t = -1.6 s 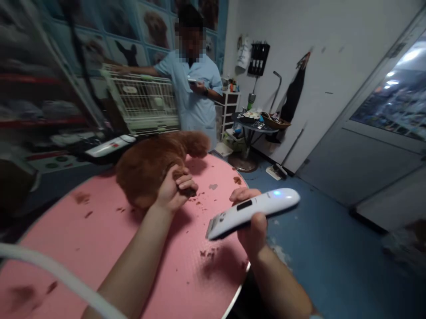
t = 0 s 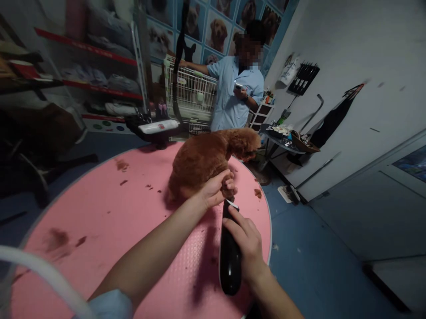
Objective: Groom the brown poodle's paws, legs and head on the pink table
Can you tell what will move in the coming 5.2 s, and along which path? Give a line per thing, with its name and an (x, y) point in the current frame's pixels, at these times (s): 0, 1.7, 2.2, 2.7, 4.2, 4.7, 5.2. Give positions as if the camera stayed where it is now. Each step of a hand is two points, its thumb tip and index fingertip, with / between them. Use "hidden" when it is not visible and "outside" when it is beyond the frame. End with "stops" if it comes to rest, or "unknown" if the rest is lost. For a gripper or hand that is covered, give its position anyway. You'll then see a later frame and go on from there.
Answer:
white and black electric pet clipper: (230, 248) (253, 216) (281, 192) (272, 211) (249, 218) (227, 214) (236, 276)
brown poodle: (205, 163) hidden hidden (195, 161) (200, 176) (198, 177) hidden
right hand: (228, 233)/(220, 218) (245, 222)/(244, 211) (273, 185)/(273, 189) (274, 204)/(268, 205) (252, 206)/(246, 210) (222, 191)/(218, 200) (242, 247)/(225, 258)

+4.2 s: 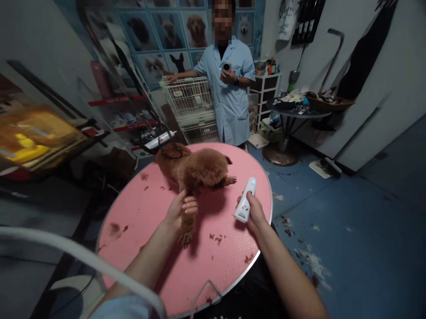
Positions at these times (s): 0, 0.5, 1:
white and black electric pet clipper: (246, 200) (223, 200) (229, 251)
left hand: (189, 189)/(186, 198) (196, 193)/(200, 192) unknown
right hand: (246, 188)/(244, 193) (214, 180)/(213, 189) (231, 227)/(220, 237)

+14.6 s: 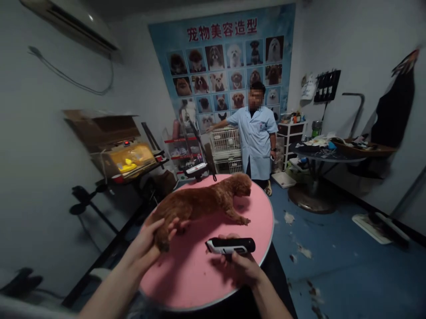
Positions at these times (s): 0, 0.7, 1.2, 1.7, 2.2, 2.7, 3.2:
white and black electric pet clipper: (231, 245) (189, 245) (185, 245) (189, 247) (186, 249) (199, 241) (195, 228)
brown poodle: (203, 202) (208, 201) (198, 204) (195, 205) (193, 207) (189, 209) (188, 209)
left hand: (167, 225)/(170, 216) (166, 219)/(157, 216) (161, 223)/(151, 220) (159, 223)/(152, 217) (159, 218)/(151, 215) (152, 222)/(149, 215) (156, 223)/(154, 216)
right hand: (232, 255)/(227, 240) (176, 253)/(183, 236) (172, 250)/(179, 236) (172, 248)/(179, 234) (183, 244)/(176, 239) (190, 235)/(186, 230) (183, 240)/(185, 232)

